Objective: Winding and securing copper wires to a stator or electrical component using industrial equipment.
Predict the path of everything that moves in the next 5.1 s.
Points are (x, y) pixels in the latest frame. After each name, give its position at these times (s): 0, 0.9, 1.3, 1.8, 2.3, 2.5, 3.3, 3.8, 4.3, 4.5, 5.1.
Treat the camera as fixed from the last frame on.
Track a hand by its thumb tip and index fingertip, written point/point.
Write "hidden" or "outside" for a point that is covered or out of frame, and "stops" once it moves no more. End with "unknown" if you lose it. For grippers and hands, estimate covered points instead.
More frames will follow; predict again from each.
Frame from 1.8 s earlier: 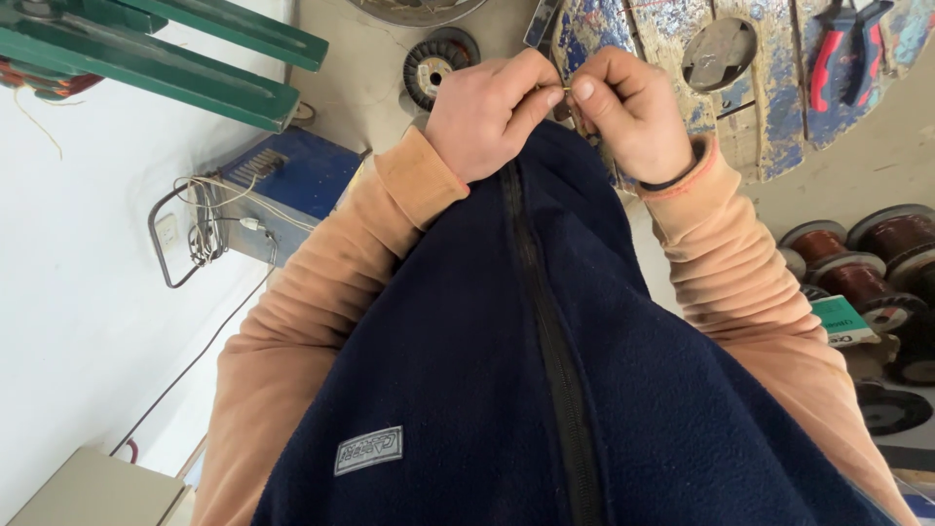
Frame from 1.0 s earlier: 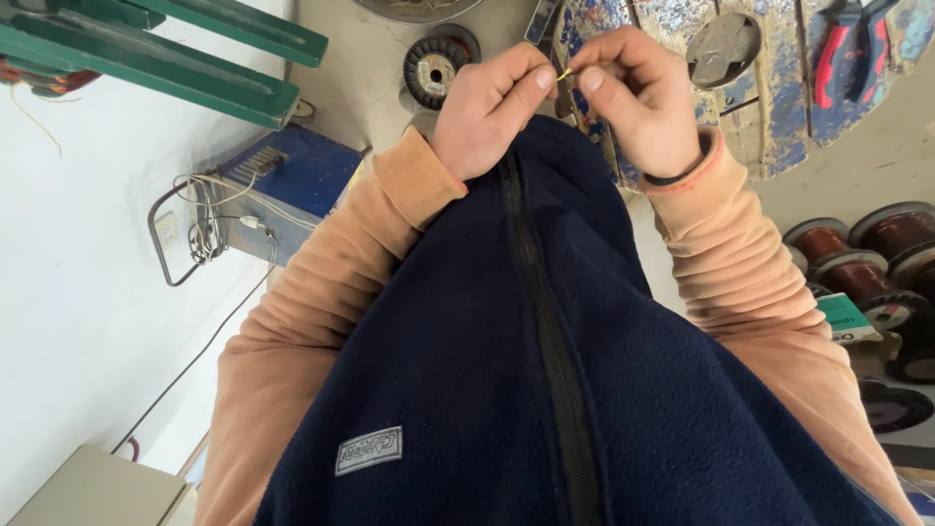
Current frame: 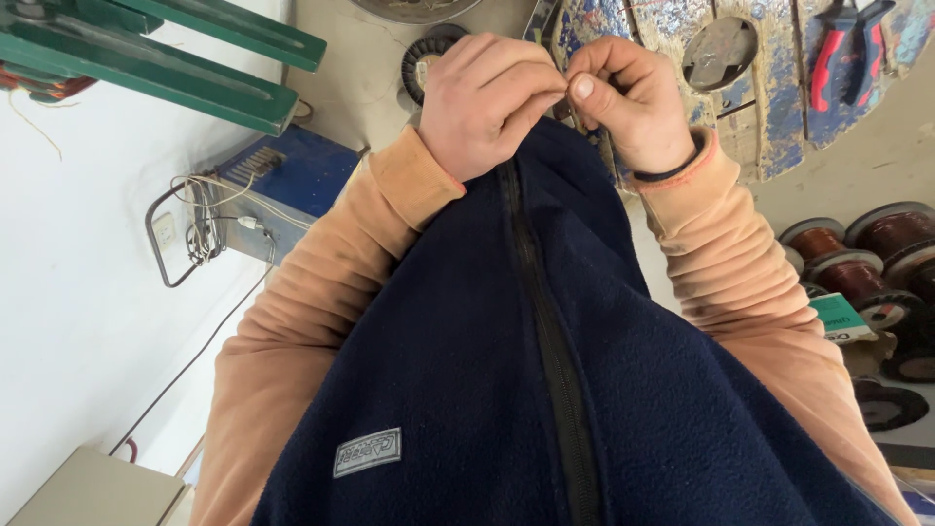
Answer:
yellow tie string: (496, 73) (554, 130) hidden hidden hidden hidden hidden (459, 70) (503, 68) hidden hidden
yellow tie string: (565, 88) (604, 97) (588, 103) (628, 68) (619, 62) (593, 102) (577, 97) (585, 66) (589, 41) hidden hidden
left hand: (553, 94)/(555, 83) (518, 152)/(522, 144) (568, 107)/(583, 54) (496, 93)/(489, 96) (532, 114)/(521, 118) (547, 119)/(556, 69) (539, 113)/(527, 116) (448, 24)/(469, 60) (499, 7)/(554, 30) (527, 40)/(569, 55) outside
right hand: (577, 81)/(571, 80) (715, 53)/(715, 57) (633, 102)/(641, 98) (654, 87)/(660, 86) (653, 77)/(654, 76) (628, 102)/(632, 100) (653, 87)/(656, 91) (667, 77)/(673, 61) (561, 102)/(593, 35) (531, 111)/(535, 62) (604, 114)/(612, 110)

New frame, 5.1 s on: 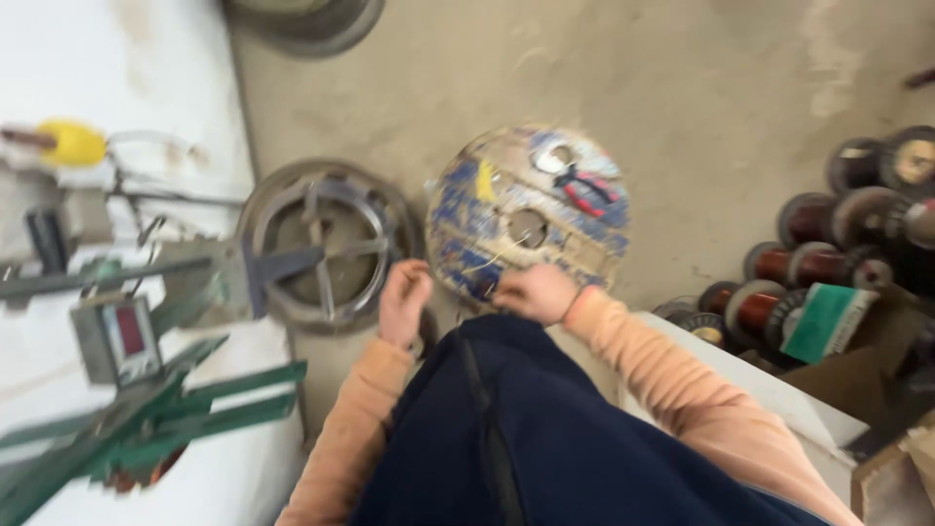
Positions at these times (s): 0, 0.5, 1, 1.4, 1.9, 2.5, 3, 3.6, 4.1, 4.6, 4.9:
yellow tie string: hidden hidden (495, 305) (488, 306) (496, 290) (484, 294) (442, 344) (380, 419) (229, 480) (252, 481) (262, 462)
short copper wire piece: hidden hidden hidden hidden hidden (488, 284) (467, 295) (430, 288) (324, 361) (284, 406) (282, 406)
left hand: (419, 277)/(421, 268) (512, 289)/(509, 286) (490, 312)/(488, 311) (482, 315)/(482, 317) (486, 299)/(485, 301) (490, 296)/(480, 297) (452, 318)/(450, 317) (383, 432)/(382, 429) (228, 496)/(220, 494) (236, 489)/(230, 491) (258, 464)/(246, 462)
right hand: (500, 302)/(504, 296) (511, 295)/(516, 286) (534, 224)/(532, 222) (536, 181)/(528, 174) (527, 190)/(534, 182) (490, 288)/(488, 278) (529, 268)/(496, 264) (426, 290)/(425, 277) (336, 349)/(340, 343) (301, 401)/(303, 392) (305, 398)/(295, 396)

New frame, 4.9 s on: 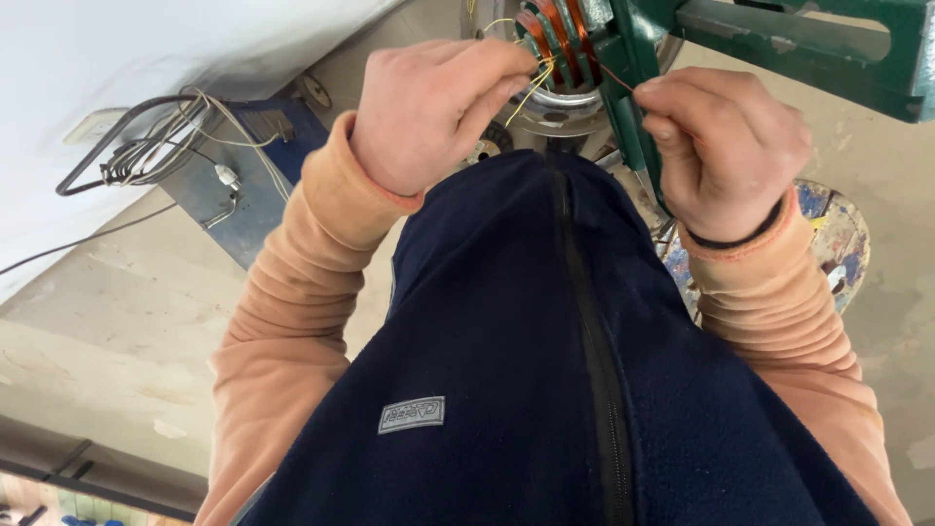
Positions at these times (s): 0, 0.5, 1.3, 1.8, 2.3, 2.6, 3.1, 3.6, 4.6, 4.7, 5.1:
yellow tie string: (526, 92) (537, 90) (526, 78) (517, 66) (544, 61) (544, 71) (545, 86) (511, 78) (431, 59) (436, 68) (476, 59)
short copper wire piece: (624, 83) (611, 79) (592, 68) (591, 75) (625, 98) (734, 202) (795, 259) hidden hidden hidden hidden
left hand: (515, 86)/(522, 69) (526, 93)/(533, 72) (534, 49)/(542, 22) (540, 70)/(553, 35) (546, 60)/(555, 44) (538, 64)/(545, 46) (531, 42)/(537, 32) (473, 58)/(474, 38) (395, 102)/(388, 97) (389, 120)/(385, 119) (444, 97)/(461, 99)
right hand: (652, 111)/(656, 97) (631, 86)/(636, 81) (618, 80)/(622, 79) (612, 87)/(621, 82) (643, 103)/(654, 100) (919, 221)/(880, 212) (799, 261)/(786, 258) (884, 207)/(863, 211) (498, 45)/(515, 51) (503, 48)/(523, 45) (504, 61)/(525, 69)

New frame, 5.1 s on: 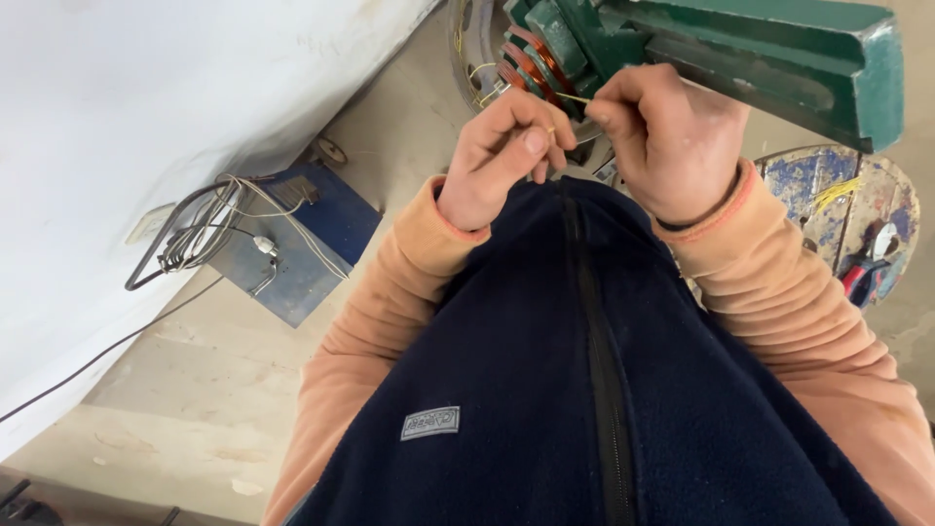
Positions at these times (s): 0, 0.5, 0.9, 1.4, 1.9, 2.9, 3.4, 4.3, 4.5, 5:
yellow tie string: (567, 99) (579, 125) (580, 120) (572, 100) (592, 112) (602, 109) (592, 130) (578, 100) (577, 100) (599, 113)
left hand: (536, 138)/(549, 137) (573, 136)/(581, 123) (573, 126)/(581, 113) (570, 131)/(588, 118) (580, 138)/(600, 131) (601, 131)/(614, 86) (580, 130)/(586, 114) (575, 142)/(592, 131) (580, 143)/(600, 132) (561, 140)/(575, 130)
right hand: (596, 97)/(618, 102) (595, 138)/(590, 83) (598, 128)/(603, 119) (594, 113)/(599, 100) (608, 123)/(614, 120) (631, 143)/(642, 132) (611, 144)/(609, 102) (600, 114)/(599, 89) (604, 119)/(599, 101) (645, 112)/(653, 111)

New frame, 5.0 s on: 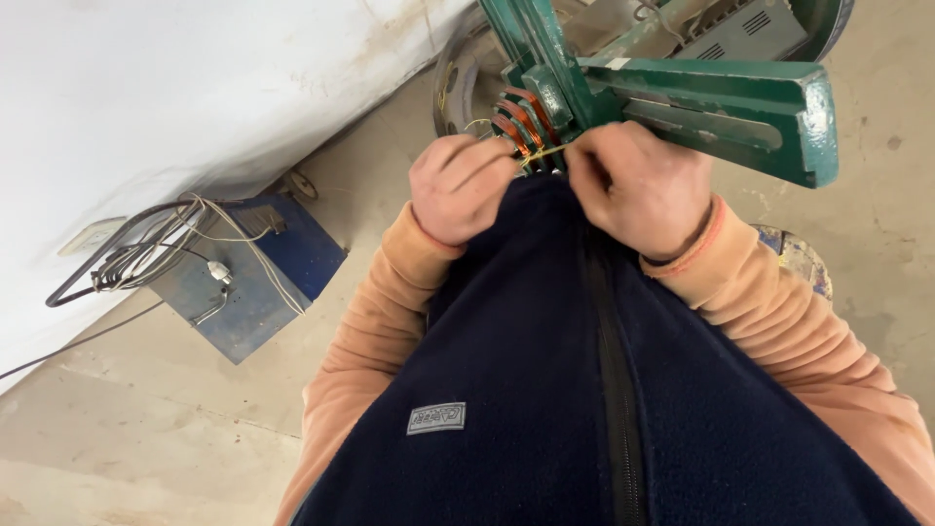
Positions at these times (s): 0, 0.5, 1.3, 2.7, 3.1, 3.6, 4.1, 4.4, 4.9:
yellow tie string: (541, 153) (526, 147) (508, 169) stops
yellow tie string: hidden hidden (744, 288) (613, 304) (591, 280) (559, 280) (447, 188) (476, 173) (483, 172)
short copper wire piece: hidden hidden hidden hidden hidden (765, 282) (739, 270) (712, 258) (603, 208)
left hand: (505, 171)/(515, 161) (487, 161)/(487, 150) (593, 290)/(591, 279) (664, 298)/(659, 296) (651, 281)/(651, 278) (637, 283)/(645, 279) (531, 186)/(522, 194) (524, 182)/(508, 189) (505, 187)/(494, 187)
right hand: (575, 149)/(581, 148) (568, 160)/(590, 118) (746, 355)/(752, 352) (711, 317)/(716, 314) (793, 323)/(788, 320) (767, 288)/(760, 299) unknown

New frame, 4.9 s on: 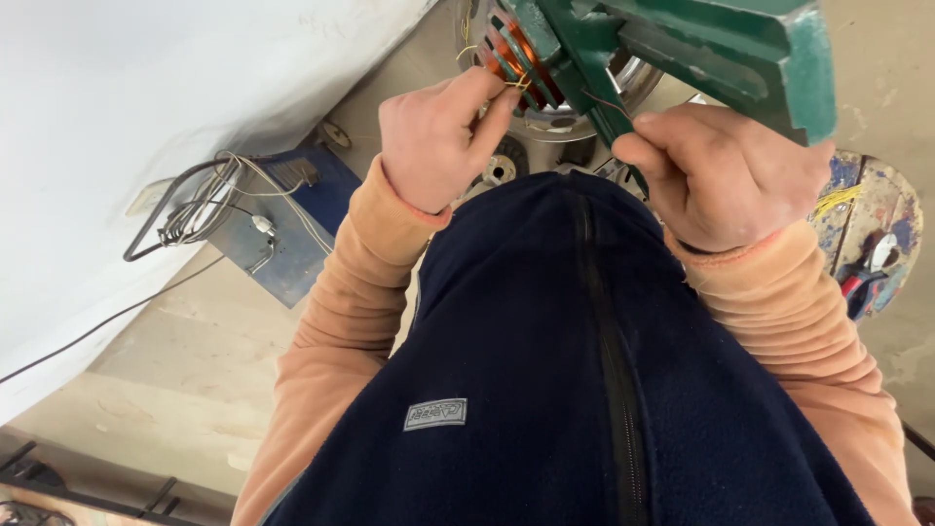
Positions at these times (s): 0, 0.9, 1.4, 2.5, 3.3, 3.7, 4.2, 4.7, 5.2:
yellow tie string: (507, 85) (537, 75) (540, 72) hidden (483, 62) (525, 38) hidden hidden hidden
short copper wire piece: (614, 107) (579, 88) (573, 87) (574, 101) (569, 89) (567, 84) (558, 90) (567, 91) (570, 102)
left hand: (511, 93)/(499, 95) (514, 81)/(488, 90) (518, 74)/(496, 80) (505, 77)/(518, 48) (498, 47)/(494, 14) (500, 45)/(499, 11) (505, 47)/(502, 40) (513, 57)/(509, 38) (516, 59)/(519, 37)
right hand: (623, 140)/(656, 131) (604, 123)/(611, 103) (599, 120)/(609, 111) (592, 135)/(603, 118) (589, 145)/(606, 132) (587, 120)/(596, 106) (577, 117)/(585, 105) (585, 119)/(593, 105) (585, 131)/(600, 123)

